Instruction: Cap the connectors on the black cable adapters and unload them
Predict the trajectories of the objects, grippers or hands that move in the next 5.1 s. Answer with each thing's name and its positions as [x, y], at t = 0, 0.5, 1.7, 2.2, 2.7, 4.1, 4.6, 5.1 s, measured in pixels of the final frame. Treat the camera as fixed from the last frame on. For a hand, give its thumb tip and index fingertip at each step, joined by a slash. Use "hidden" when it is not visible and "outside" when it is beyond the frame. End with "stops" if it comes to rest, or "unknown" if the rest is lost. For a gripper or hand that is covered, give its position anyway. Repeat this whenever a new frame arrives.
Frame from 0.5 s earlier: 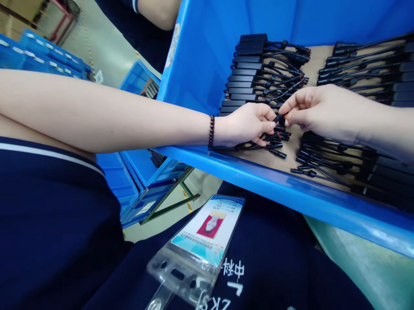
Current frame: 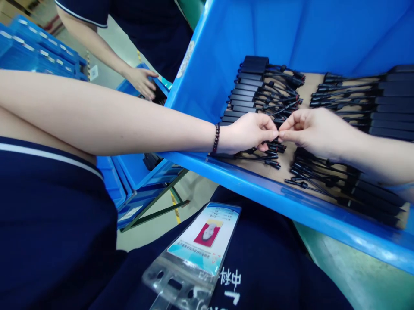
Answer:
black cable adapter: hidden hidden hidden [385, 75] [395, 67] [393, 65] [401, 66] [390, 65]
left hand: [279, 135]/[276, 136] [279, 141]/[281, 142] [302, 122]/[306, 122] [322, 86]/[328, 86] [382, 76]/[390, 72] [385, 72]/[387, 74] [391, 71]/[397, 70] [329, 83]/[332, 92]
right hand: [279, 137]/[281, 135] [284, 142]/[284, 143] [348, 85]/[346, 96] outside/[413, 45] outside [399, 68]/[395, 73] [398, 79]/[398, 77] [386, 77]/[393, 84]

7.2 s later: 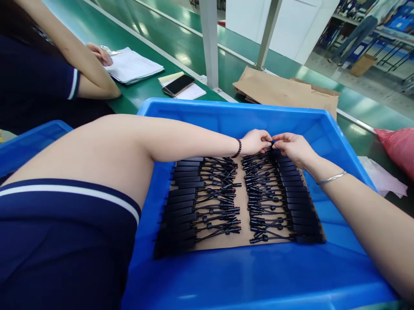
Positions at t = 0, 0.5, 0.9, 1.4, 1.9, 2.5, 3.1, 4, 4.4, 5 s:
right hand: [275, 146]/[271, 140] [277, 145]/[272, 142] [272, 148]/[264, 149] [275, 147]/[273, 148] [276, 141]/[275, 142] [275, 143]/[273, 144] [281, 146]/[280, 148] [278, 141]/[277, 141] [274, 143]/[273, 141] [278, 144]/[276, 146]

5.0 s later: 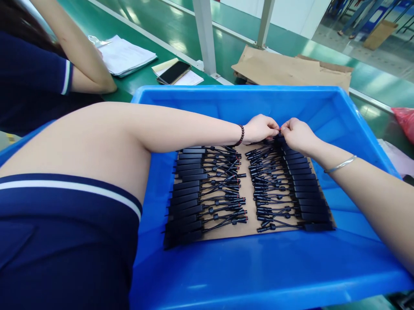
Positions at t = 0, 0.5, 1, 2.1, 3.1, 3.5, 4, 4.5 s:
left hand: [278, 133]/[279, 134] [279, 134]/[280, 133] [254, 153]/[256, 154] [274, 140]/[277, 134] [277, 139]/[279, 138] [279, 138]/[281, 136] [262, 154]/[264, 153] [257, 144]/[259, 145]
right hand: [283, 130]/[281, 132] [284, 130]/[284, 131] [285, 128]/[285, 129] [282, 134]/[282, 133] [283, 138]/[282, 139] [281, 143]/[280, 142] [287, 135]/[292, 135] [286, 132]/[289, 132]

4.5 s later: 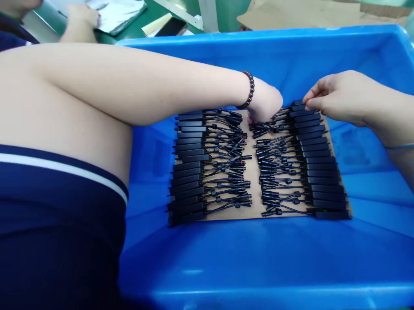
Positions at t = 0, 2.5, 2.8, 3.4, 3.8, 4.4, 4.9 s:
black cable adapter: hidden [289, 121] [295, 122] [294, 123] [295, 113] stops
left hand: [266, 119]/[269, 121] [259, 140]/[265, 142] [263, 144]/[263, 145] [273, 142]/[270, 142] [298, 115]/[301, 109] [296, 114]/[295, 115] [294, 114]/[294, 115]

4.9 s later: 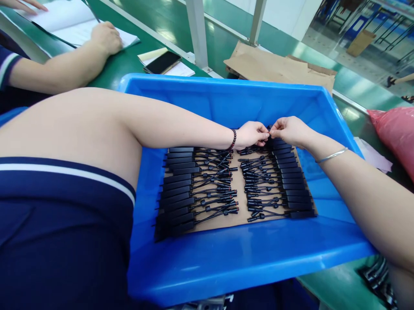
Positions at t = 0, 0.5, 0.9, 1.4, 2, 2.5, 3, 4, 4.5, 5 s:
black cable adapter: hidden hidden hidden hidden hidden [276, 137] [282, 144] [273, 142] [274, 140] [272, 145]
left hand: [269, 135]/[269, 136] [268, 134]/[269, 136] [269, 135]/[271, 135] [270, 136]/[271, 135] [243, 160]/[246, 159] [266, 140]/[268, 142] [278, 148]/[278, 143] [275, 143]/[274, 141] [273, 145]/[274, 143] [273, 142]/[271, 140]
right hand: [272, 134]/[273, 135] [272, 133]/[272, 137] [272, 131]/[273, 134] [276, 131]/[279, 133] [281, 128]/[282, 131] [298, 131]/[297, 138] [281, 137]/[279, 145] [278, 136]/[277, 141] [278, 141]/[277, 147] [279, 148]/[275, 148]

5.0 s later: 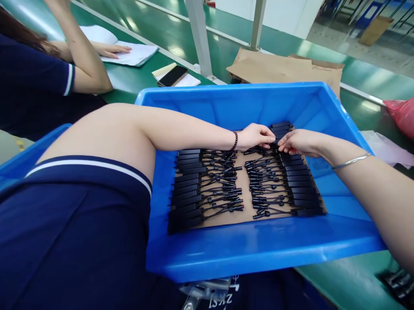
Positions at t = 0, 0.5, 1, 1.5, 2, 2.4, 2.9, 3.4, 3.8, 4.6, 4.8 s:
black cable adapter: hidden hidden [277, 153] [275, 151] [280, 149] [280, 143] [276, 148] [276, 150] [280, 152] hidden hidden
left hand: [276, 140]/[274, 138] [250, 158]/[254, 160] [249, 155]/[255, 160] [255, 162]/[258, 158] [279, 150]/[278, 147] [278, 145]/[277, 142] [278, 152]/[277, 150] [279, 153]/[278, 151] [277, 154]/[277, 154] [251, 164]/[250, 168] [252, 167]/[253, 165]
right hand: [283, 146]/[279, 146] [286, 146]/[280, 146] [282, 143]/[280, 146] [283, 145]/[278, 141] [281, 144]/[280, 143] [279, 140]/[277, 141] [281, 146]/[279, 150] [284, 158]/[281, 161] [294, 159]/[283, 160] [278, 158]/[279, 157] [277, 153]/[278, 156]

